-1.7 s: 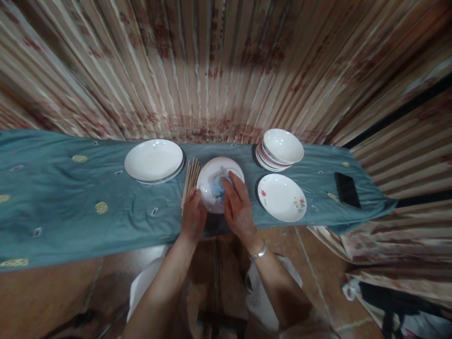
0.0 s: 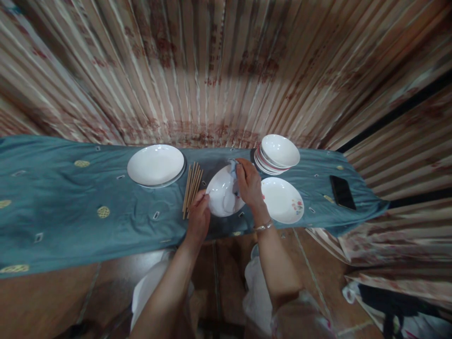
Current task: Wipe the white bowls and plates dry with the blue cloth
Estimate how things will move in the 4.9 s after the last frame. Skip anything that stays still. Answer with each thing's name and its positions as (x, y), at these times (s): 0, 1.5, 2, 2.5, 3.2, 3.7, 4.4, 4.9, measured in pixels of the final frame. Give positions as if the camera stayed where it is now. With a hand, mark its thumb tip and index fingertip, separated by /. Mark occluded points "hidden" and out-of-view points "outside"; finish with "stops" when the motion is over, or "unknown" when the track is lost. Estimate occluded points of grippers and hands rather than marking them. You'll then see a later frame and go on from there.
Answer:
white plate with red flowers: (227, 190) (216, 182) (214, 179) (218, 180) (250, 199) (250, 197) (276, 196) (278, 197)
blue cloth: (234, 174) (233, 199) (225, 206) (234, 223) (277, 226) (273, 233) stops
left hand: (210, 195)/(212, 194) (195, 187)/(199, 183) (195, 184)/(198, 181) (200, 185)/(202, 184) (250, 219)/(257, 216) (247, 218)/(258, 213) (256, 210)/(255, 189) (252, 209)/(256, 188)
right hand: (239, 166)/(232, 161) (241, 189)/(237, 183) (231, 198)/(230, 198) (235, 209)/(234, 216) (277, 197)/(263, 209) (271, 209)/(263, 207) (278, 214)/(271, 216) (271, 211)/(267, 216)

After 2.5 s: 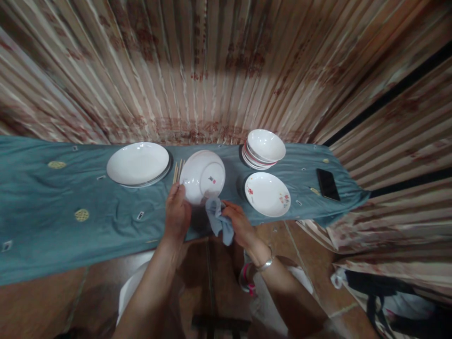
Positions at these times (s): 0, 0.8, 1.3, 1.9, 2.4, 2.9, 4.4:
white plate with red flowers: (203, 177) (236, 195) (237, 193) (262, 192) (265, 192) (268, 193) (268, 193)
blue cloth: (219, 219) (261, 221) (259, 228) (259, 231) (260, 228) (254, 227) hidden
plain white plate: (138, 163) (138, 163) (138, 163) (138, 163) (138, 163) (138, 163) (128, 166)
left hand: (183, 184)/(187, 182) (235, 215)/(243, 212) (233, 214)/(243, 209) (242, 206)/(240, 185) (240, 205)/(243, 185) (246, 210)/(245, 187) (140, 192)/(123, 177)
right hand: (220, 206)/(219, 213) (260, 192)/(248, 204) (257, 204)/(249, 203) (263, 209)/(257, 211) (258, 206)/(254, 212) (255, 202)/(247, 211) unknown

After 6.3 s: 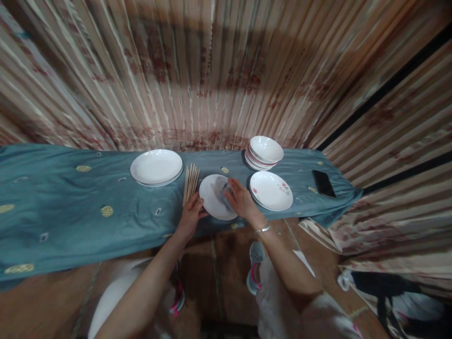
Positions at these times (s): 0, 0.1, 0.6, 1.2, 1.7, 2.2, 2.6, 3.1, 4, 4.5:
blue cloth: (225, 192) (225, 193) (227, 190) (215, 181) (205, 185) (206, 194) (211, 203) (219, 211) (229, 198) (230, 191)
right hand: (227, 190)/(227, 180) (228, 191)/(227, 181) (229, 195)/(223, 194) (219, 189)/(213, 180) (209, 194)/(200, 188) (209, 199)/(201, 197) (212, 209)/(209, 207) (222, 216)/(220, 216) (235, 204)/(231, 205) (234, 193)/(228, 195)

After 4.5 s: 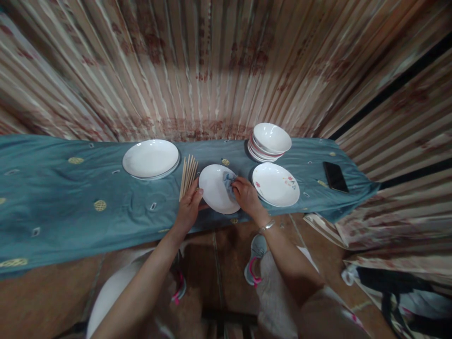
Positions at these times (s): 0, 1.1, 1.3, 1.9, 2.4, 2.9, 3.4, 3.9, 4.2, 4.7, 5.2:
blue cloth: (230, 185) (209, 167) (201, 172) (203, 188) (210, 203) (224, 209) (227, 196) (224, 178) (218, 174) (206, 182) (209, 197)
left hand: (204, 189)/(201, 177) (204, 189)/(202, 178) (204, 190)/(200, 178) (197, 185)/(203, 182) (195, 184)/(201, 179) (203, 189)/(201, 179) stops
right hand: (234, 187)/(228, 188) (212, 182)/(206, 170) (205, 186)/(199, 177) (207, 194)/(200, 192) (213, 203)/(210, 206) (225, 205)/(223, 209) (232, 194)/(231, 201) (229, 185)/(224, 186) (224, 187)/(218, 179) (214, 194)/(204, 189) (219, 201)/(211, 206)

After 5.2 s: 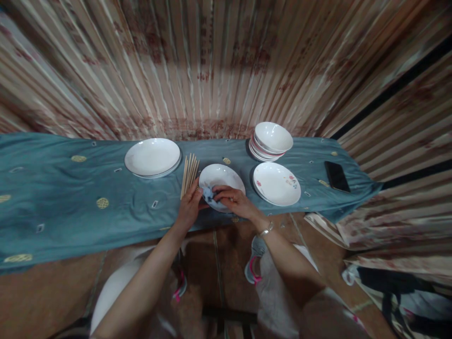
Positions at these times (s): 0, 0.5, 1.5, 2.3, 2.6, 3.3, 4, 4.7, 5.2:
blue cloth: (210, 196) (221, 201) (225, 180) (207, 181) (208, 191) (226, 205) (230, 191) (223, 173) (214, 170)
right hand: (220, 199)/(212, 204) (228, 199)/(225, 206) (233, 185)/(226, 187) (215, 190)/(206, 188) (215, 197)/(211, 200) (229, 199)/(229, 208) (232, 186)/(231, 194) (226, 182)/(222, 178) (216, 182)/(212, 172)

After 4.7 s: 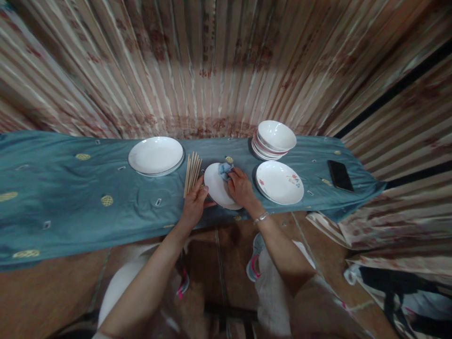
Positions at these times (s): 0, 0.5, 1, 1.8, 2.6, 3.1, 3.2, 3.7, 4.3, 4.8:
blue cloth: (225, 171) (217, 168) (208, 177) (221, 203) (226, 179) (217, 177) (215, 178) (210, 174) (222, 169) (231, 179)
right hand: (229, 181)/(225, 176) (219, 181)/(215, 171) (211, 185)/(205, 184) (227, 201)/(227, 209) (233, 185)/(230, 189) (225, 187)/(219, 184) (223, 188)/(217, 185) (214, 189)/(207, 176) (227, 182)/(222, 174) (236, 191)/(229, 189)

